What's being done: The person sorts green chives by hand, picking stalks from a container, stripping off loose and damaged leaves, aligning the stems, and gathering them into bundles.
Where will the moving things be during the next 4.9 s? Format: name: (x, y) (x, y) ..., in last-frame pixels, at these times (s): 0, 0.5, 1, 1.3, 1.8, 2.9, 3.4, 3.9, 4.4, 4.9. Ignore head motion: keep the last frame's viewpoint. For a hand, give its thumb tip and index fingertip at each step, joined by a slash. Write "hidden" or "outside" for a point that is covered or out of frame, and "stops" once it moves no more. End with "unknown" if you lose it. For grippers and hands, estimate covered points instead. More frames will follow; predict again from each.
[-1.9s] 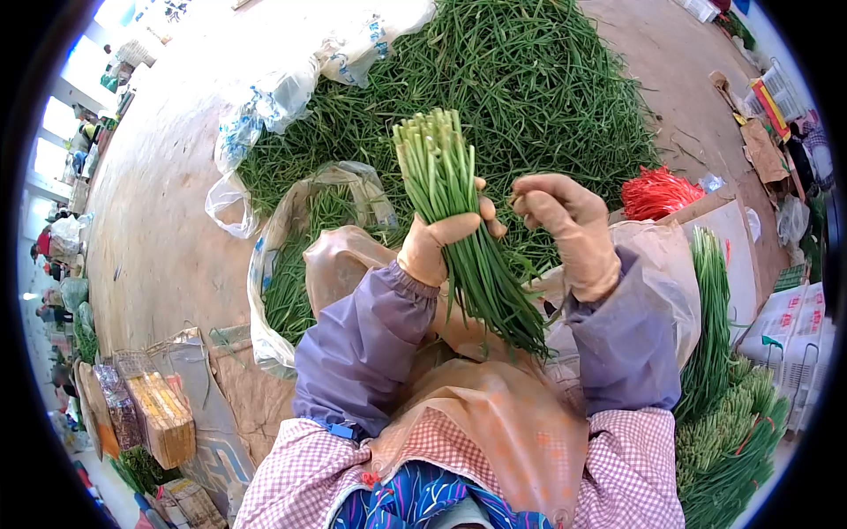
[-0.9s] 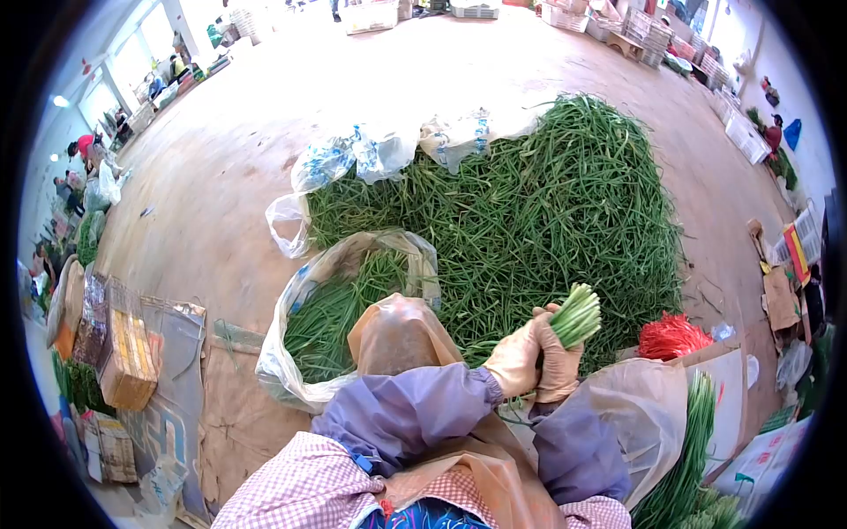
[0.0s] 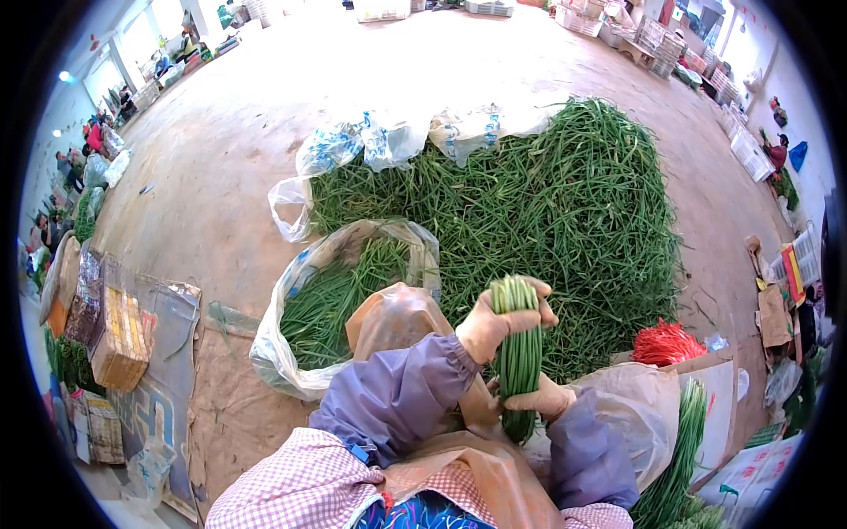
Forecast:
bunch of green chives: (519, 354) (514, 330) (564, 386) (543, 381) (560, 400) (729, 449) (708, 447) (721, 486) (721, 478) (703, 458)
left hand: (539, 318)/(546, 289) (525, 302)/(519, 280) (504, 270)/(514, 263) (562, 329)/(559, 313) (564, 290)/(574, 303) (545, 286)/(545, 299) (638, 400)/(639, 388) (704, 383)/(703, 371) (699, 401)/(701, 392) (706, 423)/(707, 412)
right hand: (512, 403)/(501, 375) (488, 359)/(546, 306) (536, 396)/(545, 363) (526, 403)/(515, 382) (562, 409)/(528, 381) (734, 435)/(733, 414) (699, 453)/(712, 437) (719, 476)/(727, 467) (719, 471)/(725, 465) (705, 450)/(707, 443)

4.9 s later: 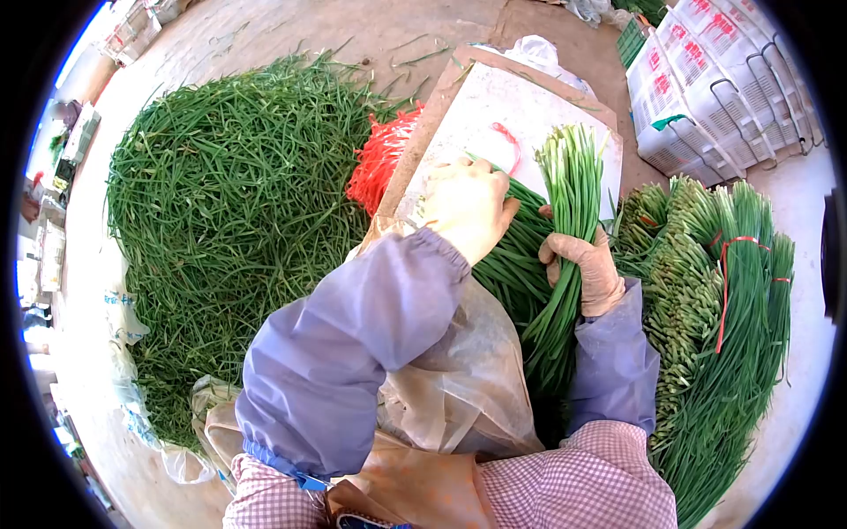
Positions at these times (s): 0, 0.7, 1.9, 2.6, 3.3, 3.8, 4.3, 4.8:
bunch of green chives: (569, 245) (559, 246) (489, 227) hidden hidden hidden hidden hidden
left hand: (508, 204)/(492, 190) (424, 138)/(425, 137) (448, 207)/(431, 170) (201, 455)/(194, 443) (254, 450)/(238, 458) (258, 442)/(235, 453) (247, 456)/(238, 455) (254, 461)/(237, 461)
right hand: (554, 241)/(550, 214) (542, 241)/(538, 220) (486, 264)/(517, 186) (221, 433)/(205, 411) (301, 449)/(297, 446) (304, 446)/(301, 441) (257, 429)/(258, 432) (230, 442)/(236, 447)

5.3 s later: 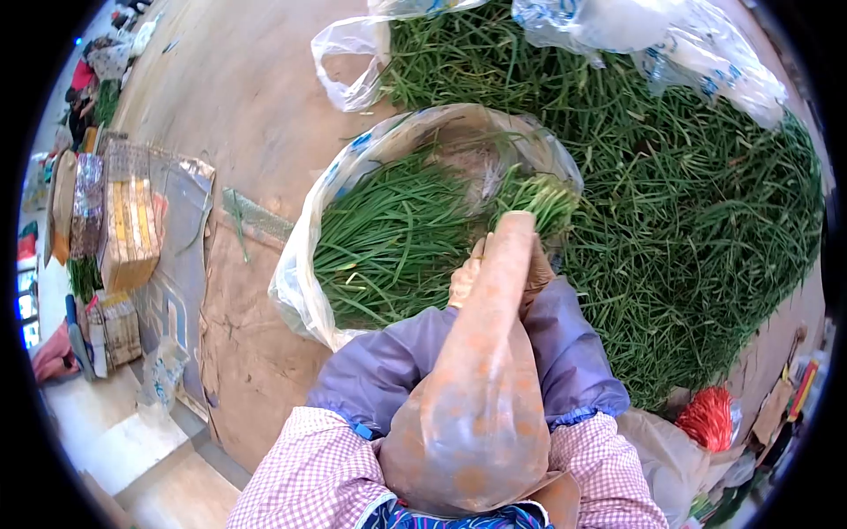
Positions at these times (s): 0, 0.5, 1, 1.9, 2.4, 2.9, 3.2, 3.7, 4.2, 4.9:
bunch of green chives: (523, 205) (669, 302) (703, 444) (638, 465) (691, 411) (676, 465) (575, 473) (543, 457) (529, 465) (546, 484)
left hand: (509, 279)/(498, 241) (511, 298)/(516, 273) unknown
right hand: (527, 235)/(502, 231) (712, 299)/(714, 276) unknown

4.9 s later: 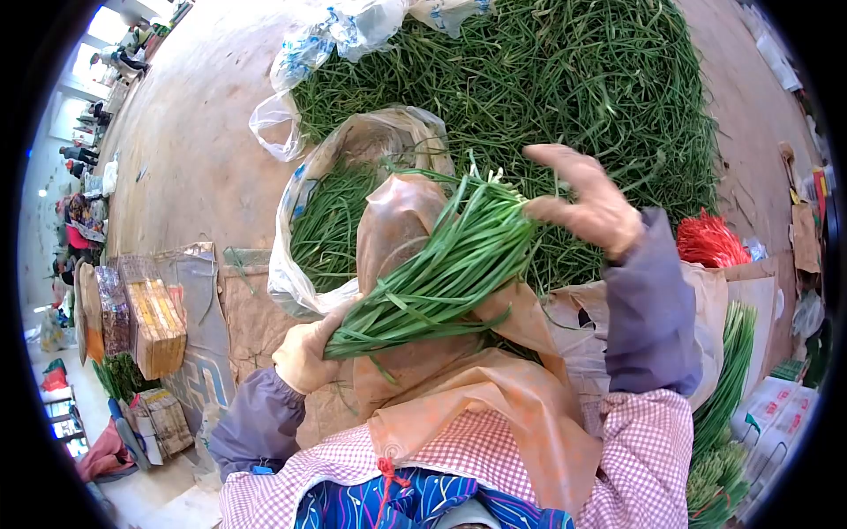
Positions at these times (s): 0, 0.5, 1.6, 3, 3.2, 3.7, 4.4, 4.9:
bunch of green chives: (437, 271) (431, 288) (438, 290) (430, 283) stops
left hand: (346, 350)/(356, 298) (351, 349)/(358, 291) (355, 360)/(358, 314) (361, 370)/(367, 337) (357, 373)/(367, 329) (361, 375)/(365, 325) (352, 373)/(361, 323) (360, 370)/(368, 332)
right hand: (532, 207)/(539, 149) (512, 159)/(503, 161) (660, 161)/(650, 158) (538, 251)/(536, 250) (603, 210)/(604, 211) (546, 224)/(543, 224) (513, 252)/(519, 227) (597, 222)/(598, 219)

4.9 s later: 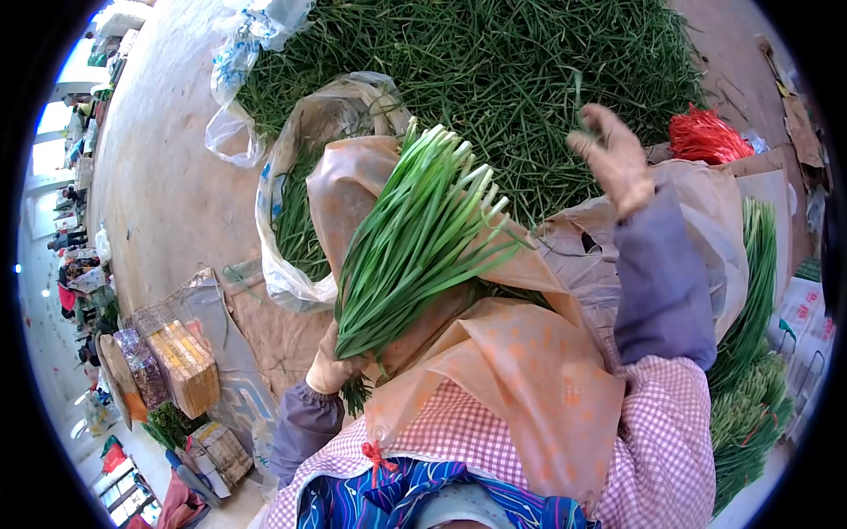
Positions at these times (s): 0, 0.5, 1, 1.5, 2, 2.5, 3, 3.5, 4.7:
bunch of green chives: (410, 243) (407, 245) (404, 257) (419, 264) (394, 273) (385, 248) (400, 243) (410, 246) (388, 276)
left hand: (361, 352)/(359, 310) (366, 349)/(358, 309) (370, 362)/(347, 298) (354, 379)/(330, 305) (325, 351)/(313, 300) (289, 317)/(295, 266) (305, 332)/(311, 285) (312, 341)/(316, 296) (331, 347)/(319, 305)
right hand: (568, 132)/(569, 129) (587, 147)/(582, 148) (503, 222)/(505, 231) (525, 167)/(515, 181) (505, 121)/(429, 128) (601, 50)/(584, 49) (563, 162)/(537, 155) (524, 120)/(517, 138) (511, 210)/(478, 191)

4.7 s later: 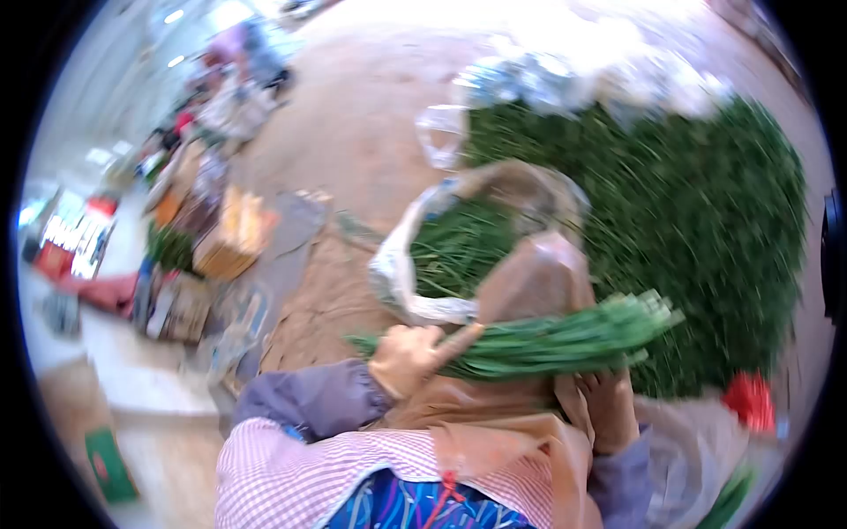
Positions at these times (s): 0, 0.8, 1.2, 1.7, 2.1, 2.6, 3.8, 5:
bunch of green chives: (536, 346) (529, 370) (561, 376) (571, 377) (575, 381) (566, 378) (557, 370) (554, 376)
left hand: (441, 356)/(479, 326) (527, 352)/(555, 273) (596, 402)/(621, 295) (603, 386)/(634, 341) (601, 394)/(624, 354) (588, 379)/(609, 343) (592, 341)/(607, 337) (589, 339)/(607, 337)
right hand: (627, 365)/(611, 338) (623, 331)/(598, 295) (642, 355)/(629, 304) (687, 363)/(682, 300) (698, 348)/(690, 309) (605, 365)/(619, 357) (534, 399)/(555, 376) (634, 403)/(647, 387)

